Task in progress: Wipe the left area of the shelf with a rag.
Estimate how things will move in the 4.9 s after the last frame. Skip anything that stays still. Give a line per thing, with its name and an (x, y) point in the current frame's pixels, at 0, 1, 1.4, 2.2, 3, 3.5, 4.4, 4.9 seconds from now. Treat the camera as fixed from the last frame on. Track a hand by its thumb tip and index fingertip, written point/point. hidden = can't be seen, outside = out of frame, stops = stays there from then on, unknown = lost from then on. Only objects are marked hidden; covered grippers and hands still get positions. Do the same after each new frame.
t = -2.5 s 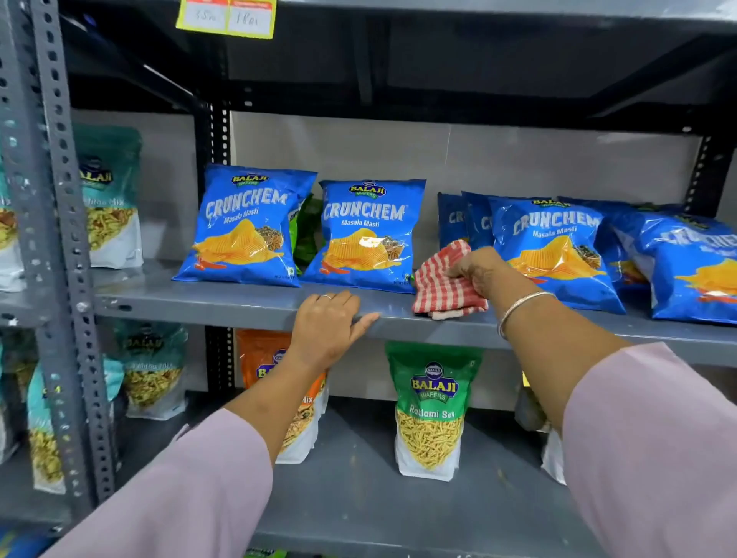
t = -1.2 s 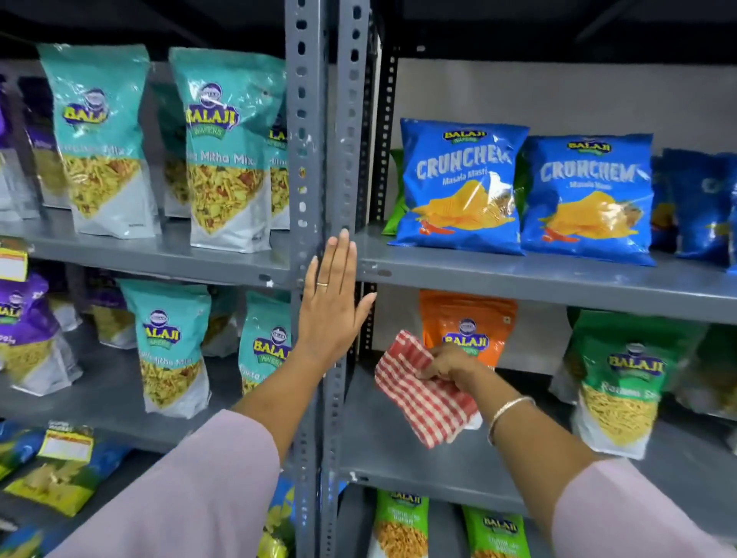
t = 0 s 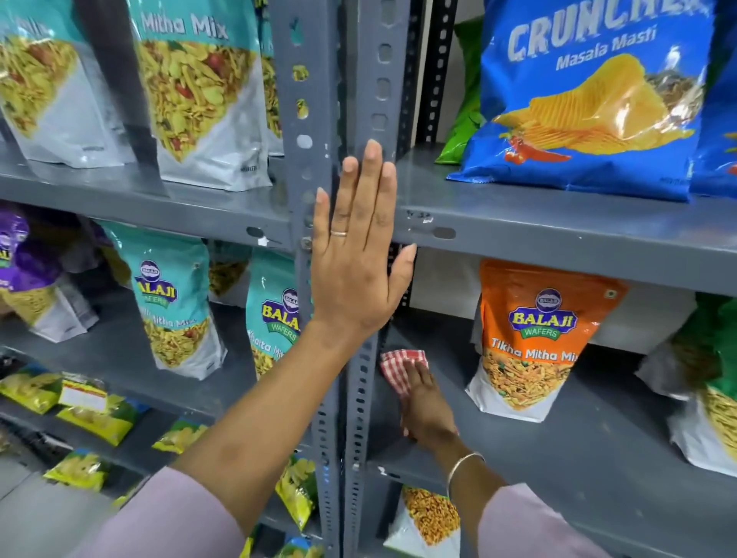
red and white checkered rag: (404, 372) (402, 386) (424, 441) (412, 442) (432, 384) (412, 352) (402, 408) (414, 454)
right hand: (405, 399)/(410, 360) (402, 394)/(395, 372) (416, 445)/(402, 433) (397, 449)/(383, 421) (407, 378)/(417, 360) (405, 355)/(401, 325) (389, 390)/(385, 376) (391, 457)/(383, 413)

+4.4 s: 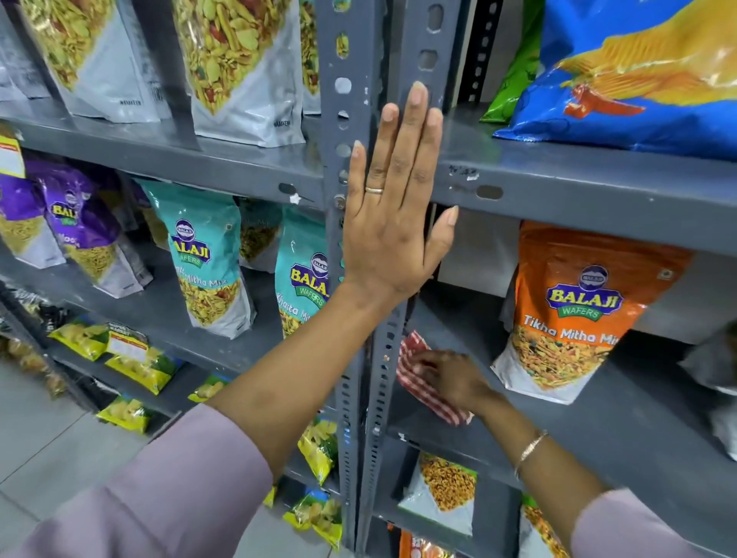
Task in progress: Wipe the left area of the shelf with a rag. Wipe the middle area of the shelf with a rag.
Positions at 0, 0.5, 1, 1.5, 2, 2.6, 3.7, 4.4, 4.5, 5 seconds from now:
red and white checkered rag: (426, 380) (436, 424) (475, 398) (441, 402) (561, 452) (556, 460) (632, 382) (710, 523) (694, 440) (675, 445)
left hand: (451, 189)/(416, 113) (446, 192)/(418, 112) (445, 187)/(420, 108) (448, 190)/(420, 106) (449, 184)/(417, 106) (587, 347)/(558, 278) (575, 459)/(534, 434) (559, 467)/(532, 436) (562, 465)/(536, 435) (559, 427)/(532, 401)
right hand: (414, 361)/(411, 347) (413, 425)/(407, 383) (456, 397)/(457, 358) (420, 389)/(422, 373) (550, 455)/(547, 406) (537, 452)/(538, 415) (634, 379)/(636, 358) (723, 517)/(688, 496) (721, 442)/(691, 417) (665, 444)/(656, 414)

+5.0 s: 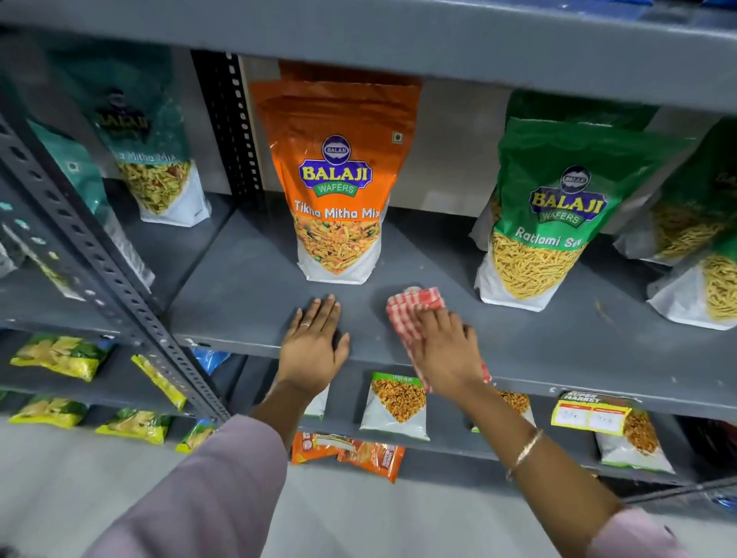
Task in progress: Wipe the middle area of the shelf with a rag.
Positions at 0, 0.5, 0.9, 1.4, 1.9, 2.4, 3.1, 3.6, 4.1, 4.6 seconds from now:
red and white checkered rag: (428, 330) (447, 302) (420, 270) (425, 322) (491, 387) (586, 401) (642, 358) (603, 298) (609, 357) (640, 338)
left hand: (339, 337)/(328, 320) (343, 374)/(333, 352) (342, 372)/(332, 348) (341, 376)/(331, 354) (342, 373)/(328, 356) (419, 372)/(379, 360) (546, 391)/(496, 383) (540, 391)/(497, 371) (535, 400)/(497, 373) (533, 399)/(501, 372)
right hand: (414, 331)/(422, 308) (435, 299)/(453, 277) (411, 278)/(411, 254) (406, 322)/(406, 294) (472, 382)/(467, 347) (563, 392)/(575, 363) (626, 358)/(658, 329) (592, 285)/(582, 290) (603, 353)/(585, 333) (645, 325)/(628, 316)

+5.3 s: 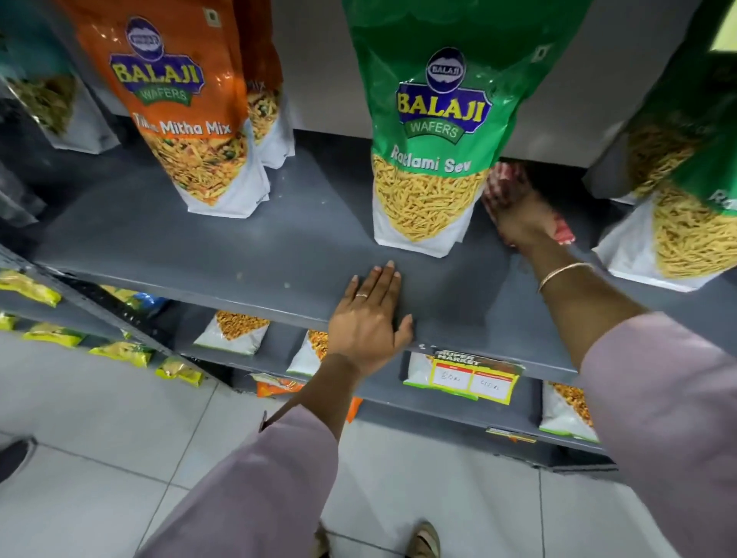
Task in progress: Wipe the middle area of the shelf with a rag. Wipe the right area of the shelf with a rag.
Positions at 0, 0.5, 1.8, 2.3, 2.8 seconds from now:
red and white checkered rag: (521, 205) (491, 362) (595, 324) (735, 349) outside
left hand: (404, 314)/(390, 282) (401, 313)/(387, 286) (404, 316)/(382, 298) (621, 324)/(562, 275) (685, 363)/(591, 341)
right hand: (488, 196)/(505, 189) (514, 356)/(491, 345) (570, 324)/(582, 289) (717, 351)/(693, 316) outside

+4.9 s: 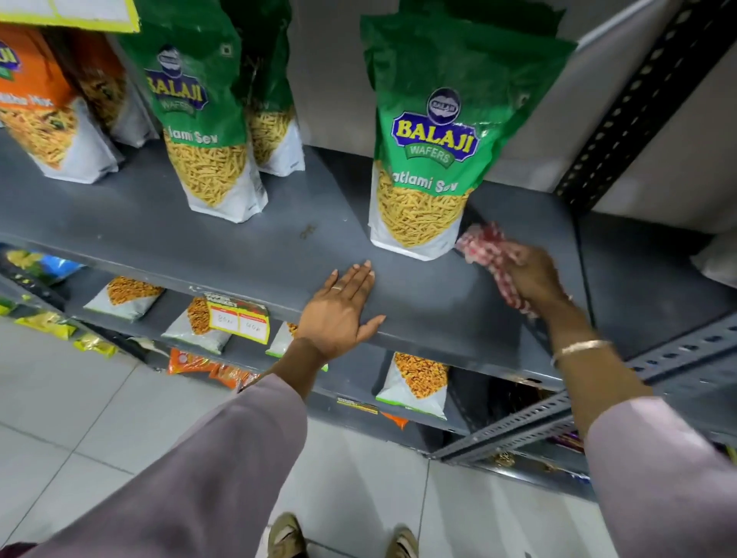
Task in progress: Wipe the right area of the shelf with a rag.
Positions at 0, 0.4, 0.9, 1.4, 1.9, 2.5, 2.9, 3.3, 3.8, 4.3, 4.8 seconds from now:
red and white checkered rag: (497, 262) (508, 290) (550, 252) (521, 211) (505, 250) (539, 286) (442, 318) (546, 298) (444, 315) (438, 318) (231, 281)
left hand: (379, 313)/(364, 279) (382, 311)/(366, 276) (384, 300)/(364, 282) (379, 310)/(364, 276) (379, 308)/(361, 279) (378, 309)/(360, 285) (382, 300)/(361, 285) (383, 301)/(362, 286) (390, 290)/(368, 263) (439, 294)/(435, 295) (233, 239)/(248, 245)
right hand: (483, 251)/(481, 244) (509, 296)/(490, 277) (528, 230)/(542, 231) (506, 198)/(508, 184) (483, 248)/(489, 231) (547, 288)/(543, 274) (449, 358)/(427, 316) (527, 305)/(526, 273) (492, 304)/(482, 290) (448, 312)/(452, 314) (244, 268)/(249, 276)

